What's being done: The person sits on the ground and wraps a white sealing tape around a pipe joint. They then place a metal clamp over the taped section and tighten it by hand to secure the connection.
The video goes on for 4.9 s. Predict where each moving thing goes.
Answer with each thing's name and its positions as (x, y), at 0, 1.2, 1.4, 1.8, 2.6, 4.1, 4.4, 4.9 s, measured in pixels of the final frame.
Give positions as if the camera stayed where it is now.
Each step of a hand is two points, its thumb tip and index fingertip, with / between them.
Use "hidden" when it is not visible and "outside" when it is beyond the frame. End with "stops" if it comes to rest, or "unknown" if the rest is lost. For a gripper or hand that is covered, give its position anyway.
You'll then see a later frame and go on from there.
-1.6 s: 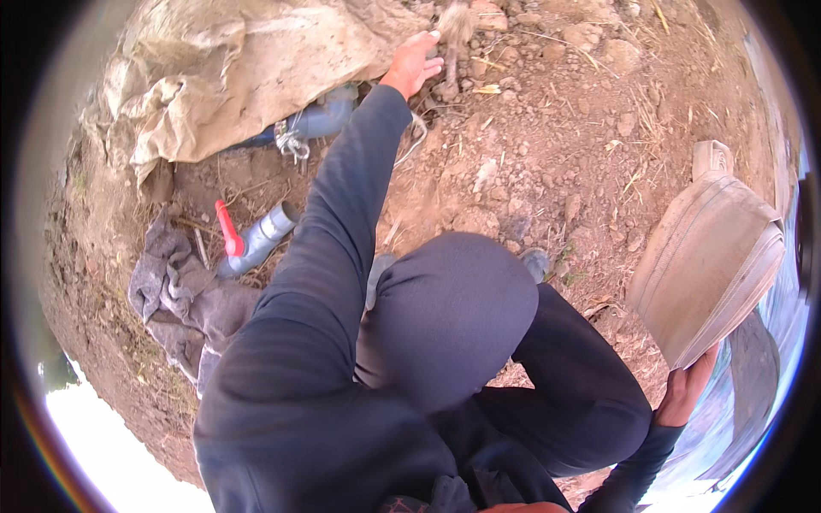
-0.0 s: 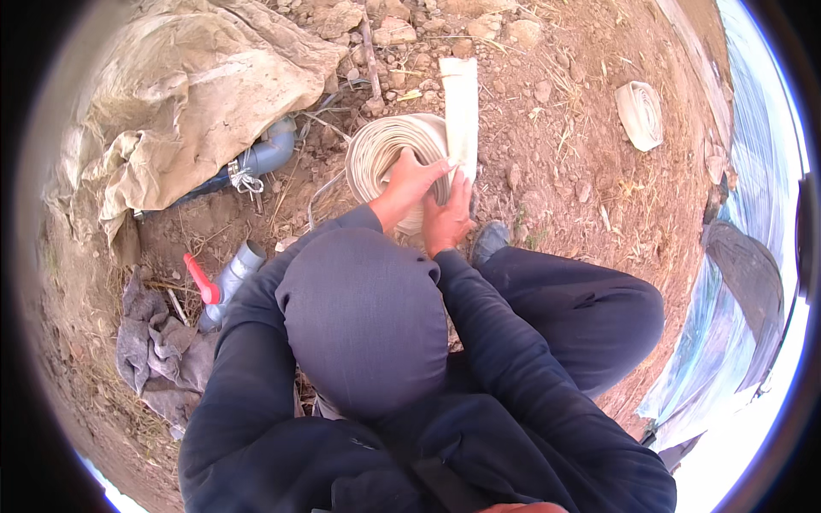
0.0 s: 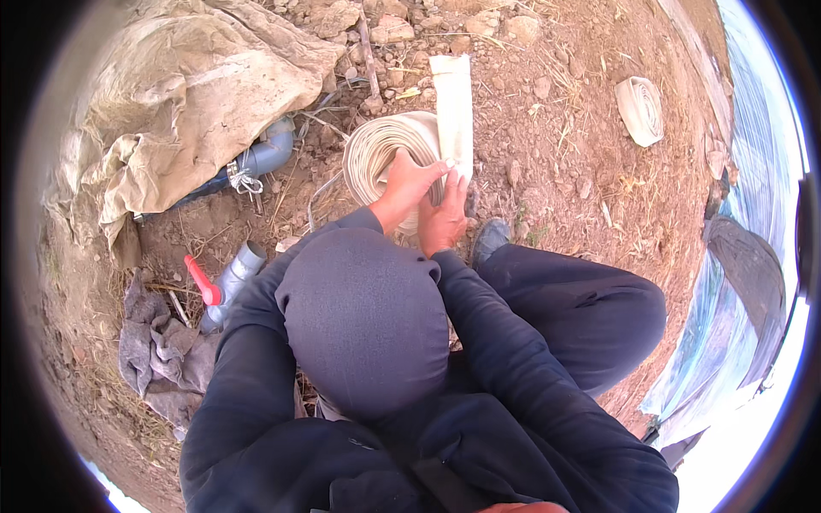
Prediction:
white lay-flat hose roll with a stained end: (405, 154) (374, 129) (378, 144) (378, 131) (363, 131) (313, 142) (272, 182) (238, 198)
left hand: (440, 160)/(418, 153) (333, 139)/(355, 120) (341, 149)/(359, 121) (351, 159)/(352, 108) (337, 147)/(324, 124) (201, 244)/(202, 235) (210, 239)/(214, 233) (205, 228)/(210, 221)
right hand: (425, 196)/(456, 168) (407, 143)/(389, 145) (384, 157)/(384, 153) (364, 154)/(371, 142) (341, 158)/(356, 151) (439, 80)/(437, 78) (296, 172)/(275, 124) (267, 209)/(216, 176)

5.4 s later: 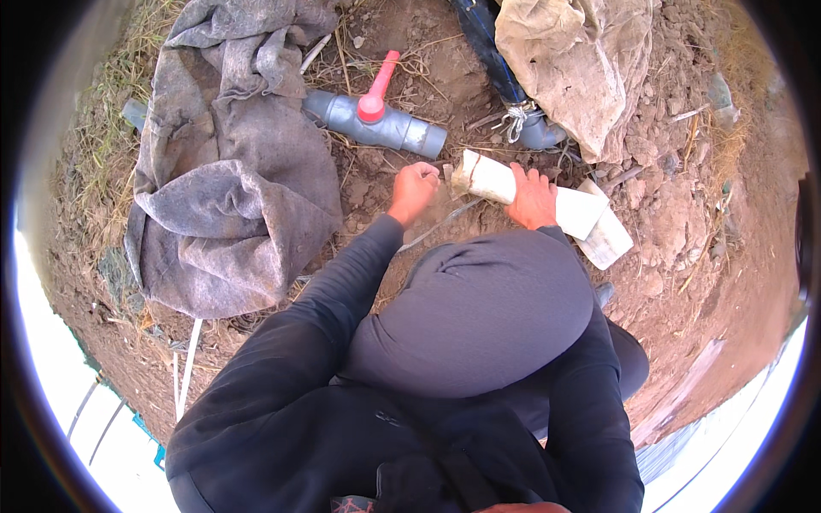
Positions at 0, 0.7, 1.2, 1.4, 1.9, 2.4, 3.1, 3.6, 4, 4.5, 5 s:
white lay-flat hose roll with a stained end: (564, 208) (562, 201) (546, 196) (549, 196) (546, 191) (552, 192) (551, 188) (538, 193) stops
left hand: (434, 174)/(436, 172) (446, 178)/(448, 170) (438, 170)/(435, 167) (438, 168)/(435, 166) (433, 168)/(432, 168) (444, 168)/(442, 164) (451, 175)/(446, 163) (447, 163)/(445, 159) (453, 174)/(452, 172) (455, 165)/(454, 164) (458, 163)/(456, 161)
right hand: (511, 205)/(516, 163) (503, 198)/(512, 156) (486, 190)/(497, 151) (487, 187)/(498, 150) (482, 186)/(491, 145) (485, 189)/(497, 143) (479, 183)/(480, 141) (466, 179)/(476, 139) (466, 175)/(479, 134) (464, 175)/(473, 134) (460, 174)/(473, 132)

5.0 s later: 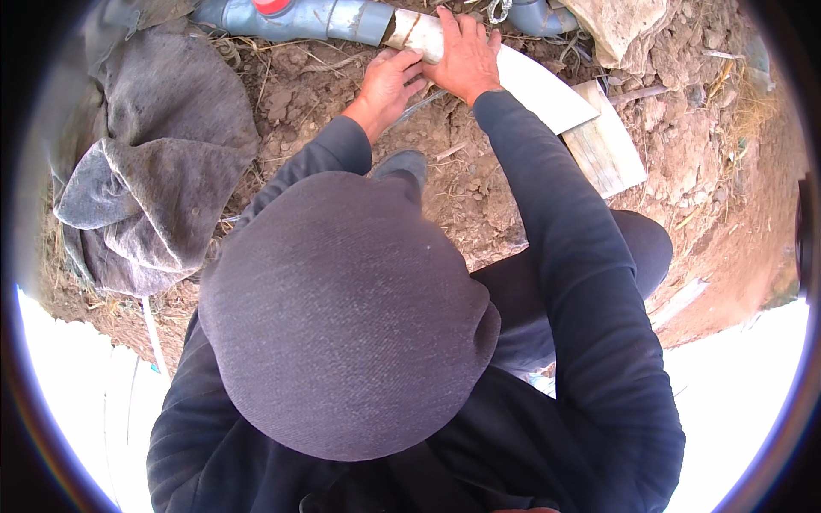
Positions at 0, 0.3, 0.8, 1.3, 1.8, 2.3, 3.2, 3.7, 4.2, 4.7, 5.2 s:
white lay-flat hose roll with a stained end: (539, 92) (541, 87) (537, 89) (539, 93) (559, 100) (555, 106) (583, 124) (589, 132) (586, 128) (582, 123) (574, 158)
metal hose clamp with crank screw: hidden hidden hidden hidden hidden hidden hidden hidden outside outside (533, 22)
left hand: (417, 49)/(417, 46) (419, 47)/(415, 44) (415, 47)/(409, 39) (422, 39)/(423, 32) (422, 44)/(412, 25) (407, 42)/(399, 21) unknown
right hand: (423, 63)/(440, 9) (428, 67)/(442, 10) (425, 66)/(442, 10) (430, 65)/(454, 14) (458, 66)/(478, 19) (445, 81)/(458, 17) (468, 82)/(496, 22) (472, 76)/(500, 18) unknown

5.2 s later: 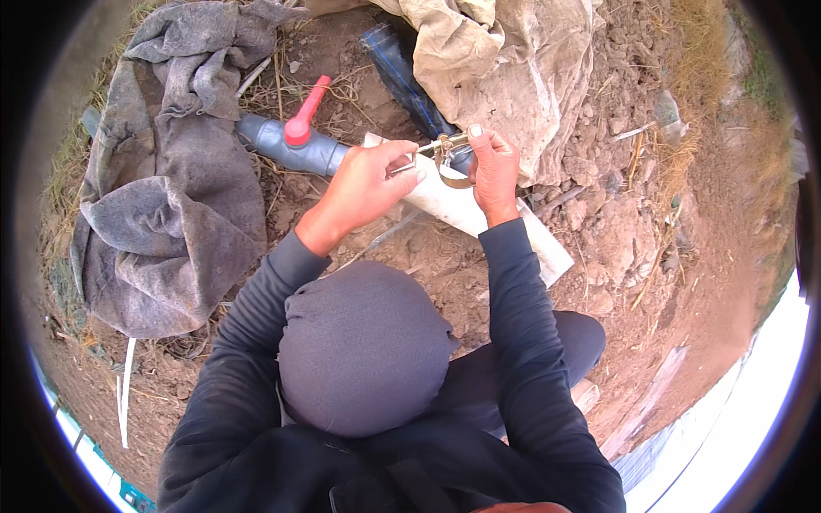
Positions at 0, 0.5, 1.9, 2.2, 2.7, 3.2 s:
metal hose clamp with crank screw: (454, 159) (469, 153) (471, 149) (471, 150) (480, 159) (475, 160)
left hand: (417, 168)/(413, 146) (415, 159)/(419, 171) (412, 142)/(415, 156) (419, 154)/(415, 169) (428, 199)/(420, 210) (430, 182)/(424, 198)
right hand: (467, 126)/(461, 136) (496, 123)/(486, 125) (493, 121)/(487, 124) (499, 120)/(490, 124) (527, 118)/(499, 125) (515, 114)/(496, 127)

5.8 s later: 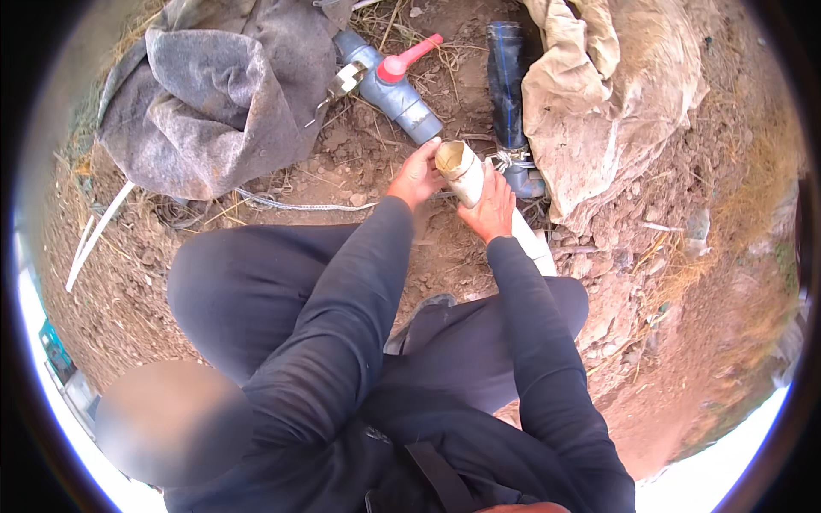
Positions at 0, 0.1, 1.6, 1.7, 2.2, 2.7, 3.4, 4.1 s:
white lay-flat hose roll with a stained end: (521, 233) (517, 228) (472, 221) (473, 222) (514, 230) stops
left hand: (440, 141)/(450, 147) (440, 144)/(450, 145) (413, 150)/(421, 149) (412, 148)/(421, 146) (426, 135)/(428, 139) (433, 133)/(421, 140) (444, 141)/(424, 138) (444, 140)/(423, 138)
right hand: (465, 203)/(491, 159) (461, 204)/(485, 160) (444, 192)/(465, 149) (445, 190)/(466, 149) (444, 184)/(467, 148) (435, 180)/(468, 150) (437, 176)/(468, 150) (436, 175)/(461, 150)

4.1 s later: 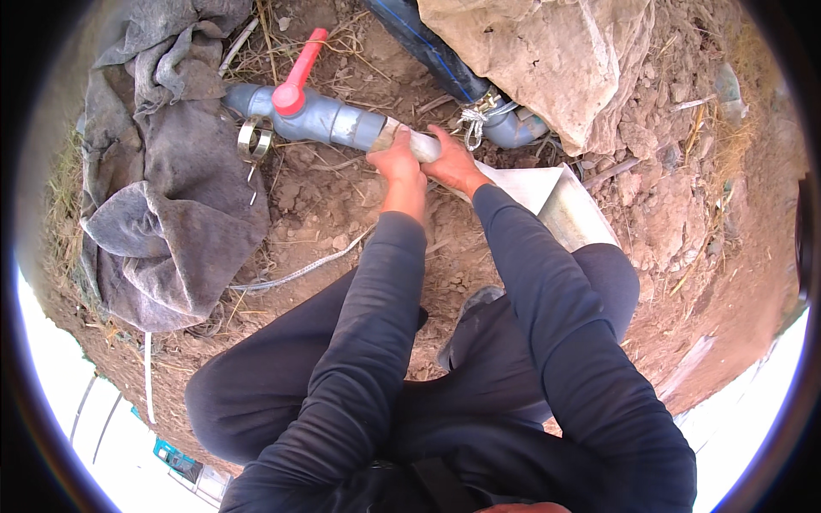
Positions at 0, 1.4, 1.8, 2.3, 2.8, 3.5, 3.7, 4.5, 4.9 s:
white lay-flat hose roll with a stained end: (529, 190) (458, 176) (458, 172) (449, 172) (443, 169) (465, 174) (467, 175) (465, 171) (456, 165)
left hand: (404, 126)/(384, 135) (406, 133)/(388, 135) (414, 135)/(383, 138) (407, 142)/(391, 127) (402, 146)/(394, 125) (405, 143)/(392, 125) (404, 143)/(391, 125) (410, 135)/(385, 129) (401, 133)/(384, 119)
right hand: (414, 169)/(432, 125) (417, 130)/(405, 122) (411, 117)/(397, 116) (396, 122)/(381, 116) (397, 113)/(386, 113) (400, 122)/(397, 122) (399, 119)/(395, 118) (389, 121)/(386, 117) (385, 118)/(378, 113)

